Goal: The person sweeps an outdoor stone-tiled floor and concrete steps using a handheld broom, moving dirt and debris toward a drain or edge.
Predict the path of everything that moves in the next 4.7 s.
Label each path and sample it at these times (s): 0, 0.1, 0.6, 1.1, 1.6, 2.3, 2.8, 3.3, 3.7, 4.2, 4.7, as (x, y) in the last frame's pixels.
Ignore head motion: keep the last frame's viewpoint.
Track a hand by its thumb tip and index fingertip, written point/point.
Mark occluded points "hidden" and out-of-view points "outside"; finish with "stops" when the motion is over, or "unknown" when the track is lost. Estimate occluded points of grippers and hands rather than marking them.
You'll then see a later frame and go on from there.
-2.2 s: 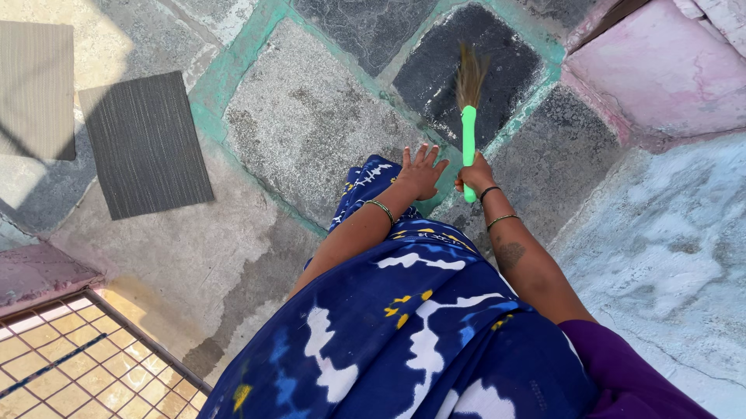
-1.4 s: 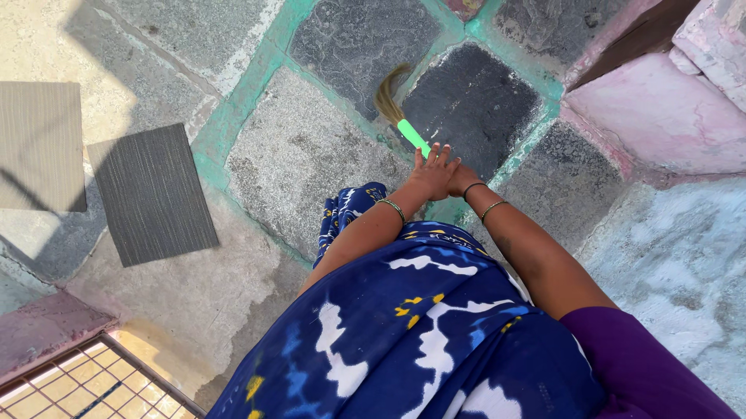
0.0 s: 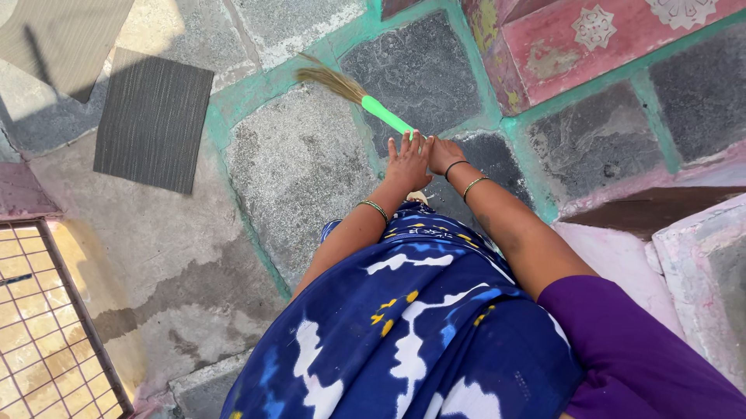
grass broom with green handle: (369, 104) (387, 86) (464, 113) (370, 146) (360, 147) (361, 241) (451, 196) (427, 219) (486, 164) (523, 196) (470, 209)
left hand: (429, 180)/(430, 135) (434, 175)/(433, 133) (438, 161)/(426, 121) (419, 191)/(396, 160) (413, 223)/(387, 197) (446, 271)/(424, 245) (457, 274)/(436, 247) (500, 249)/(478, 221) (522, 239)/(501, 214) (540, 237)/(513, 215) (536, 251)/(511, 230)
right hand: (429, 155)/(427, 144) (447, 147)/(439, 125) (462, 141)/(462, 140) (418, 177)/(409, 177) (409, 189)/(394, 185) (412, 254)/(405, 256) (453, 230)/(442, 223) (471, 233)/(467, 232) (505, 199)/(495, 191) (509, 222)/(503, 223) (507, 224)/(492, 219)

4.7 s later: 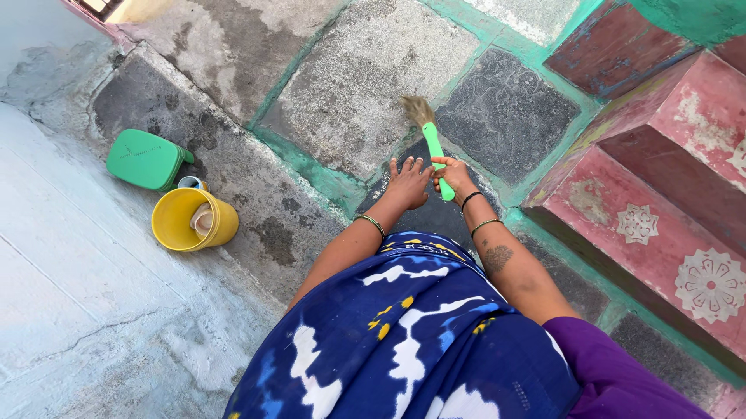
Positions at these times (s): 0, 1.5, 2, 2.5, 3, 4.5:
grass broom with green handle: (430, 132) (402, 201) (333, 185) (279, 222) (284, 185) (207, 136)
left hand: (424, 197)/(431, 166) (374, 229)/(377, 198) (354, 230)/(346, 199) (330, 238)/(321, 199) (312, 234)/(296, 198) (247, 145)/(221, 118)
right hand: (434, 174)/(431, 161) (383, 205)/(379, 204) (351, 220)/(342, 211) (350, 241)/(345, 231) (338, 210)/(333, 210) (265, 144)/(262, 142)

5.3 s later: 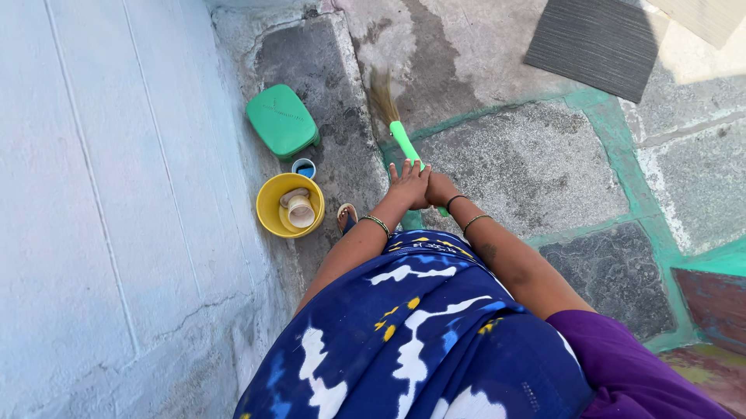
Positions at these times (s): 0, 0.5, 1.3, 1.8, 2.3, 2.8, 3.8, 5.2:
grass broom with green handle: (397, 129) (395, 133) (350, 120) (392, 84) (339, 69) (404, 30) outside outside
left hand: (429, 207)/(428, 165) (399, 176)/(405, 142) (381, 164)/(380, 134) (367, 147)/(374, 112) (361, 120)/(367, 83) (378, 67)/(377, 29) (379, 20)/outside (352, 12)/outside
right hand: (424, 193)/(425, 181) (409, 178)/(404, 166) (382, 154)/(377, 150) (385, 132)/(386, 119) (367, 116)/(374, 100) (411, 69)/(407, 63) (405, 33)/(400, 25) (354, 7)/(358, 5)

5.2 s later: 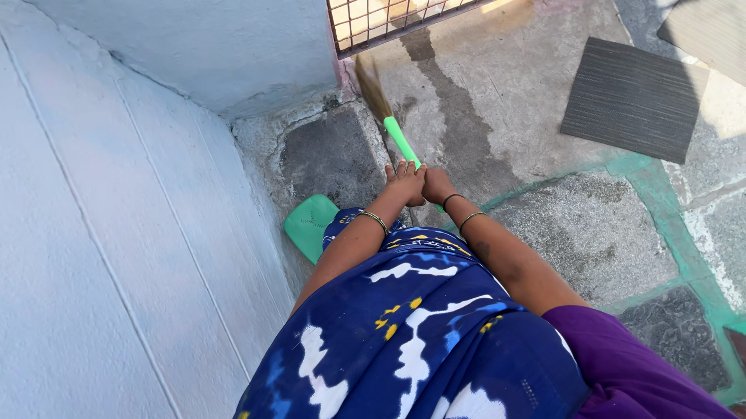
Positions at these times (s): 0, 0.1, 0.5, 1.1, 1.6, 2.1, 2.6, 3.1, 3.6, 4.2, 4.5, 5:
grass broom with green handle: (390, 123) (389, 141) (454, 150) (460, 168) (484, 137) (497, 150) (543, 99) (531, 139) (525, 92) (538, 128) (528, 87) (591, 92)
left hand: (422, 203)/(422, 164) (422, 202)/(429, 163) (431, 203)/(444, 165) (431, 202)/(449, 165) (442, 208)/(465, 174) (469, 187)/(488, 151) (493, 175)/(518, 139) (489, 171)/(513, 139) (488, 171)/(515, 138) (498, 159)/(521, 125) (508, 154)/(531, 120) (526, 146)/(547, 110)
right hand: (417, 183)/(419, 176) (419, 191)/(420, 183) (451, 193)/(449, 183) (446, 183)/(445, 175) (461, 182)/(463, 172) (481, 166)/(481, 157) (512, 145)/(515, 136) (506, 154)/(508, 145) (505, 141)/(505, 134) (513, 142)/(515, 133) (521, 126)/(520, 119) (552, 123)/(554, 113)

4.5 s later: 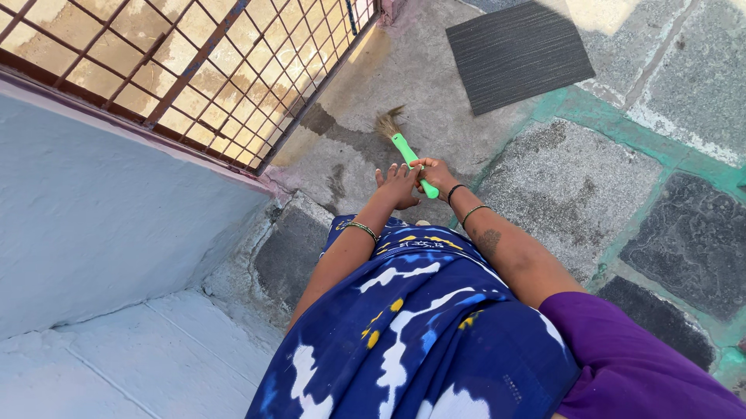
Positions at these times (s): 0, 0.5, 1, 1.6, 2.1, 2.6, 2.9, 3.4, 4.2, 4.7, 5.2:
grass broom with green handle: (399, 141) (452, 112) (431, 115) (448, 87) (446, 115) (373, 98) (420, 79) (399, 105) (460, 133) (504, 116) (527, 146)
left hand: (418, 205)/(418, 165) (428, 189)/(425, 150) (447, 173)/(443, 134) (444, 166)/(444, 128) (414, 159)/(413, 122) (413, 156)/(409, 121) (407, 158)/(407, 121) (405, 151)/(411, 116) (414, 175)/(434, 144) (454, 184)/(478, 154) (503, 196)/(527, 170)
right hand: (414, 173)/(411, 167) (439, 153)/(436, 143) (440, 152)/(434, 145) (449, 132)/(447, 122) (430, 136)/(432, 125) (407, 142)/(404, 127) (418, 134)/(422, 118) (408, 142)/(406, 134) (442, 165)/(453, 156) (471, 163)/(477, 152) (513, 188)/(515, 178)

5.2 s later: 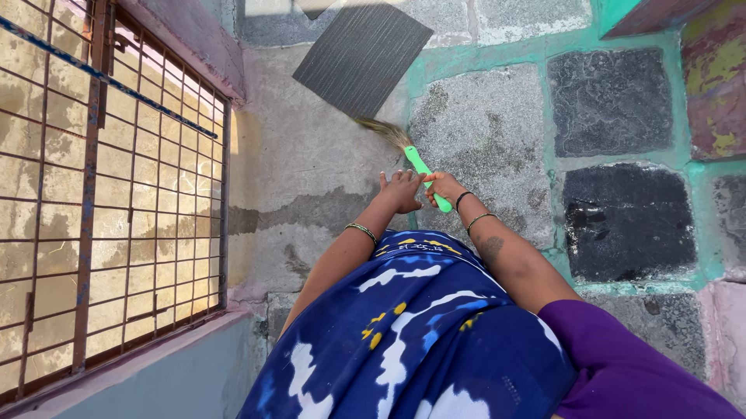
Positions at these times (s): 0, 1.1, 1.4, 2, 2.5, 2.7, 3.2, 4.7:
grass broom with green handle: (410, 151) (497, 140) (558, 116) (548, 152) (520, 34) (557, 40) (564, 96) (571, 2)
left hand: (420, 209)/(423, 173) (492, 194)/(503, 165) (514, 182)/(533, 154) (515, 134)/(536, 108) (514, 110)/(537, 83) (521, 111)/(546, 90) (556, 85)/(568, 64) (584, 80)/(588, 46)
right hand: (424, 192)/(421, 182) (493, 177)/(493, 168) (528, 164)/(533, 155) (522, 132)/(524, 129) (511, 98)/(513, 95) (529, 91)/(527, 89) (544, 89)/(540, 84) (580, 54)/(576, 47)

